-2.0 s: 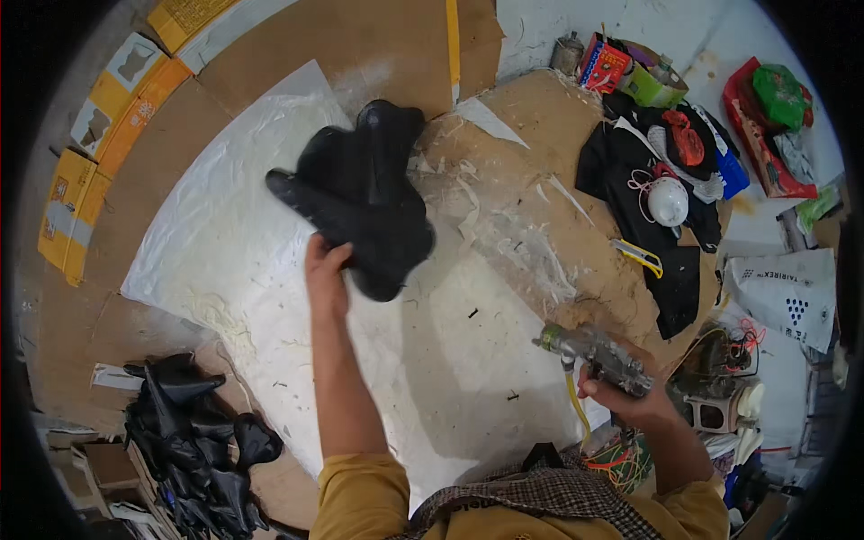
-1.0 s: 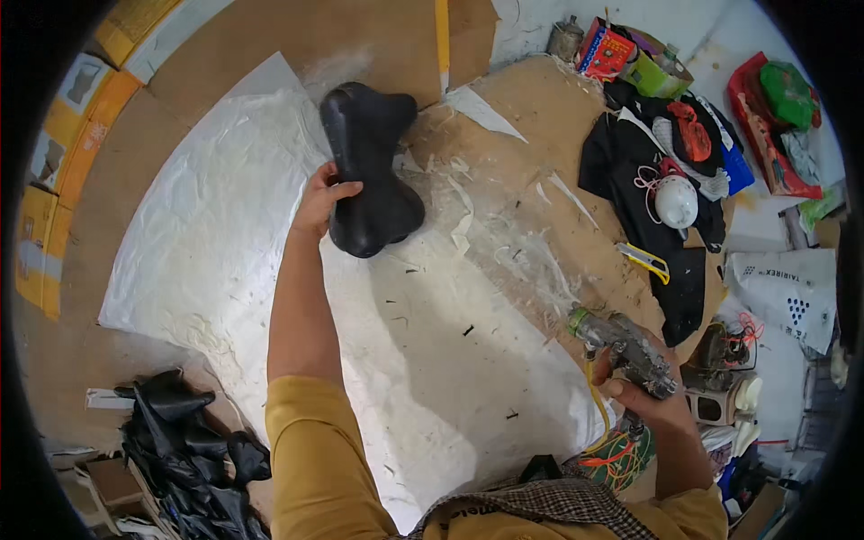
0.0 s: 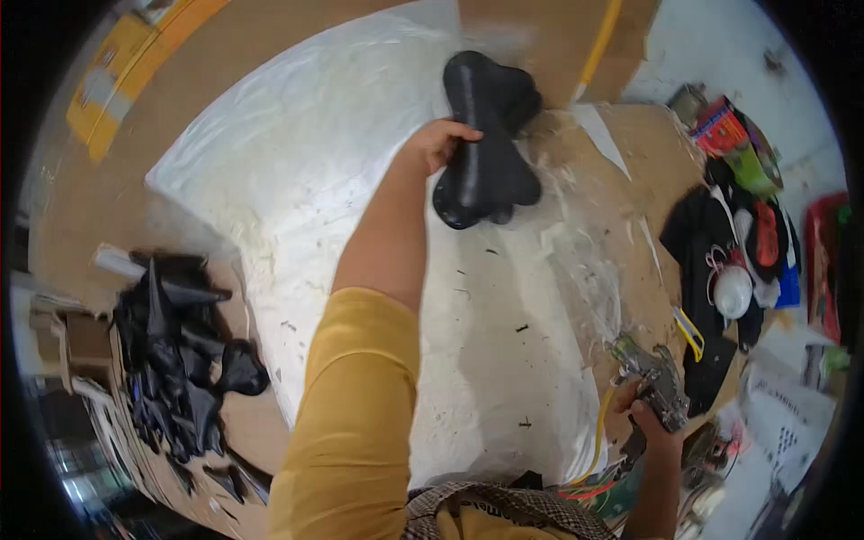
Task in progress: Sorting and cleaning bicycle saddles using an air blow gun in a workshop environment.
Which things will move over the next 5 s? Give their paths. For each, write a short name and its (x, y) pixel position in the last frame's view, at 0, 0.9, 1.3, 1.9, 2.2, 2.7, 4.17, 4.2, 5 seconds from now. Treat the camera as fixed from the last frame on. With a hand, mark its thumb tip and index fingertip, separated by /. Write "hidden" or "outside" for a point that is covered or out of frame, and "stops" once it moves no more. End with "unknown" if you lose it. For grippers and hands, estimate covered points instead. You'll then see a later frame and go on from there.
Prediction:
metal air blow gun: (655, 381) (592, 380) (645, 379) hidden hidden hidden hidden hidden hidden
pair of black bicycle saddles: (481, 146) (128, 289) hidden hidden hidden hidden hidden hidden hidden
small stack of black saddles: (510, 148) (144, 341) hidden hidden hidden hidden hidden hidden hidden
left hand: (472, 134)/(477, 124) (122, 313)/(129, 305) unknown
right hand: (631, 407)/(634, 379) (594, 384)/(600, 362) (631, 337)/(647, 301) (438, 489)/(413, 481) outside outside outside outside outside

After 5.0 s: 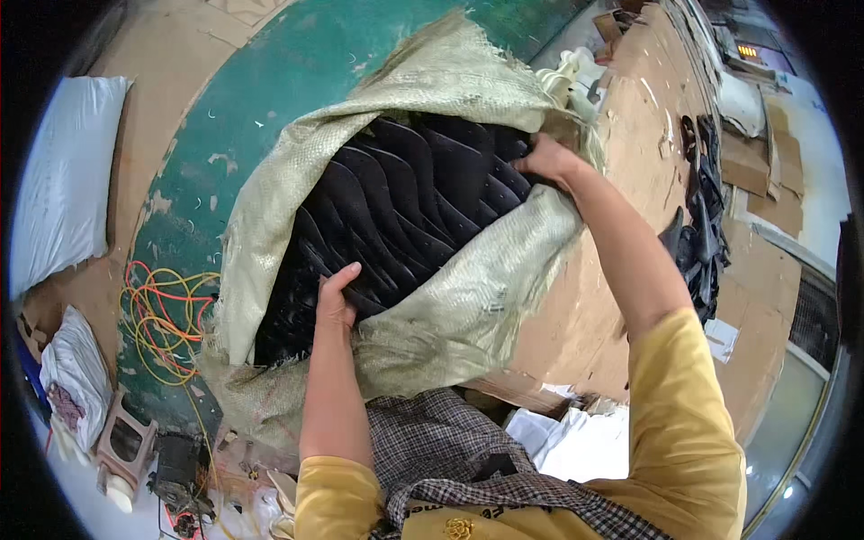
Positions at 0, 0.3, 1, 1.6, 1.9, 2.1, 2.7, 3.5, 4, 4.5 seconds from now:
large stack of black saddles: (405, 216) (398, 231) (358, 246) (350, 254) (358, 211) (378, 225) (271, 202) (371, 255) (311, 240) (313, 185)
black bicycle saddle: hidden hidden hidden hidden hidden hidden hidden (434, 174) (438, 222) (515, 304)
left hand: (360, 265)/(353, 242) (352, 289)/(343, 263) (328, 314)/(310, 286) (319, 328)/(292, 287) (307, 283)/(306, 260) (336, 289)/(321, 255) (242, 358)/(165, 255) (304, 277)/(318, 245) (271, 361)/(254, 269) (200, 393)/(175, 233)
right hand: (513, 164)/(518, 141) (509, 178)/(511, 146) (463, 191)/(463, 151) (489, 200)/(478, 172) (466, 171)/(460, 148) (482, 196)/(475, 173) (464, 178)/(463, 165) (472, 222)/(458, 187) (461, 205)/(452, 170) (472, 257)/(474, 228)

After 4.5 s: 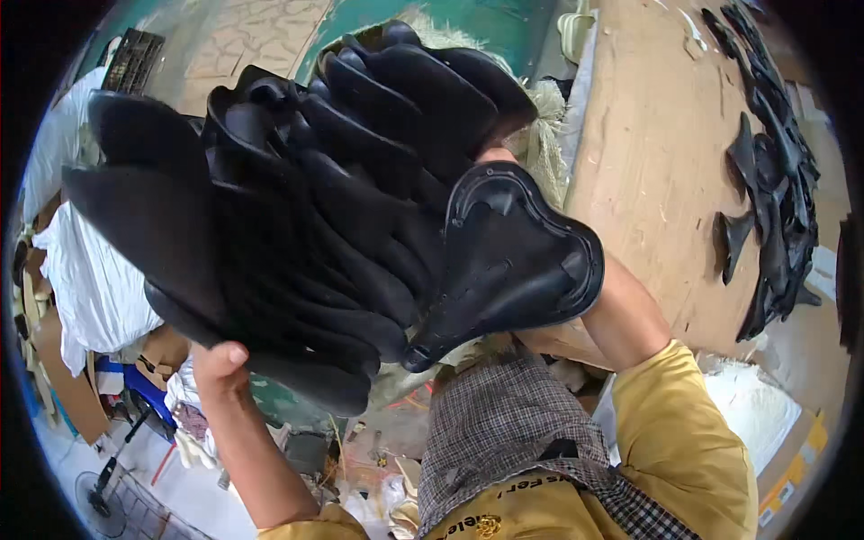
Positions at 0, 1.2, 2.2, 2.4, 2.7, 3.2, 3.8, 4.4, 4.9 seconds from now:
large stack of black saddles: (304, 216) (571, 212) (565, 245) (602, 305) (712, 436) (744, 490) (722, 436) stops
left hand: (240, 355)/(232, 272) (480, 201)/(475, 139) (489, 306)/(485, 225) (500, 387)/(503, 302) (618, 497)/(656, 437) (717, 507)/(735, 485) (703, 446)/(728, 422) (666, 449)/(682, 413) (438, 384)/(435, 372)
right hand: (478, 227)/(474, 199) (602, 272)/(612, 232) (568, 297)/(565, 274) (583, 355)/(582, 329) (655, 454)/(671, 431) (708, 498)/(716, 488) (701, 445)/(705, 444) (671, 469)/(679, 465) (529, 394)/(528, 383)

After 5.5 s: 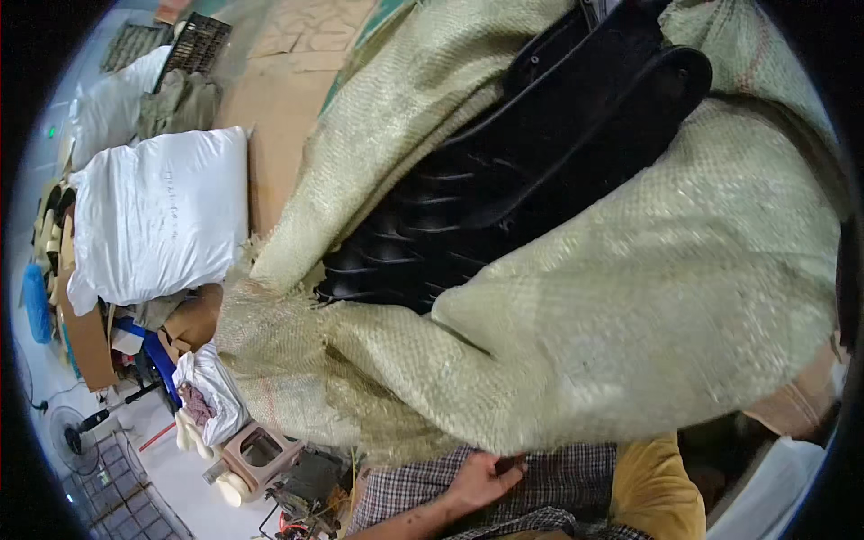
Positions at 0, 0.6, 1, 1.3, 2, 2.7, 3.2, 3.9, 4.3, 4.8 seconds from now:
green woven sack: (540, 256) (540, 256) (540, 256) (540, 256) (540, 256) (484, 222) (419, 178) stops
black bicycle saddle: outside outside outside outside outside (504, 24) (340, 274) (313, 229) (59, 224) (121, 479)
black bicycle saddle: hidden hidden hidden hidden hidden hidden (517, 72) outside outside (525, 82)
left hand: (522, 467)/(522, 447) (549, 495)/(556, 493) unknown
right hand: (615, 366)/(607, 364) (566, 490)/(557, 473) unknown

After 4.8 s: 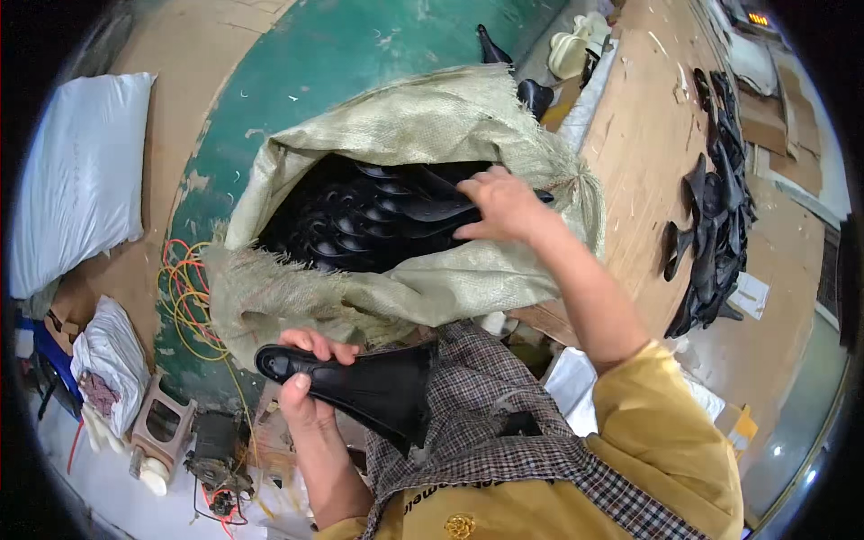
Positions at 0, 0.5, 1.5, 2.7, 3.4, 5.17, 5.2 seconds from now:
green woven sack: (405, 216) (405, 216) (405, 216) (405, 216) (405, 216) (336, 306) (330, 309)
black bicycle saddle: (371, 387) (348, 444) (615, 539) hidden hidden hidden hidden
black bicycle saddle: (466, 189) (652, 44) (602, 530) (635, 497) hidden hidden hidden
left hand: (310, 383)/(313, 347) (297, 436)/(280, 403) (619, 529)/(627, 519) (587, 451)/(590, 441) (302, 307)/(300, 298) (256, 386)/(248, 377) (254, 383)/(239, 375)
right hand: (467, 228)/(470, 201) (703, 187)/(703, 159) (586, 532)/(594, 521) (580, 489)/(579, 484) (339, 316)/(333, 294) (362, 312)/(365, 287) (360, 315)/(365, 288)

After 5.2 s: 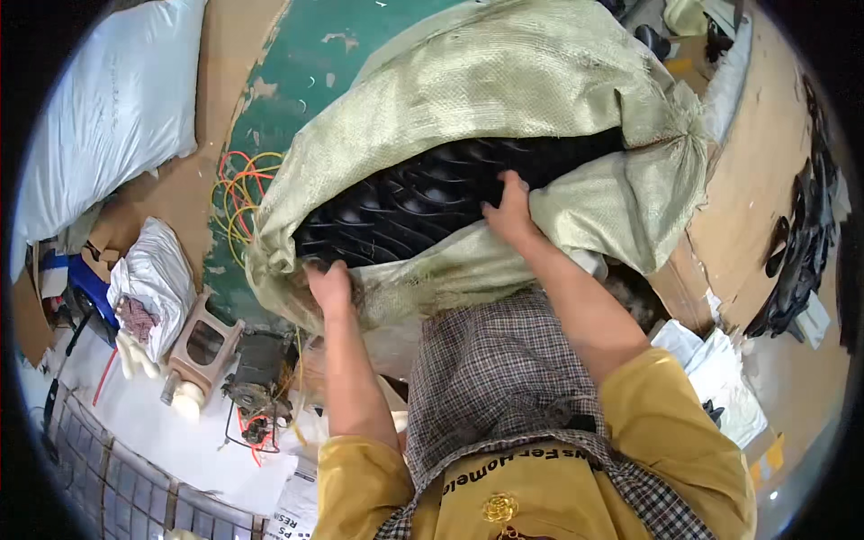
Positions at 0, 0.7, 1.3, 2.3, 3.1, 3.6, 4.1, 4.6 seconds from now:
green woven sack: (479, 175) (471, 177) (417, 155) (417, 155) (417, 155) (418, 187) (447, 194) (438, 205)
left hand: (335, 261)/(317, 249) (330, 254)/(329, 252) (289, 200)/(301, 200) (270, 201)/(278, 194) (292, 208)/(311, 195) (321, 208)/(334, 201) (320, 222)/(332, 215) (326, 225)/(334, 214)
right hand: (491, 203)/(504, 174) (471, 184)/(500, 165) (400, 123)/(438, 89) (435, 142)/(466, 96) (455, 135)/(473, 104) (250, 133)/(251, 126) (288, 203)/(283, 203) (269, 196)/(263, 191)

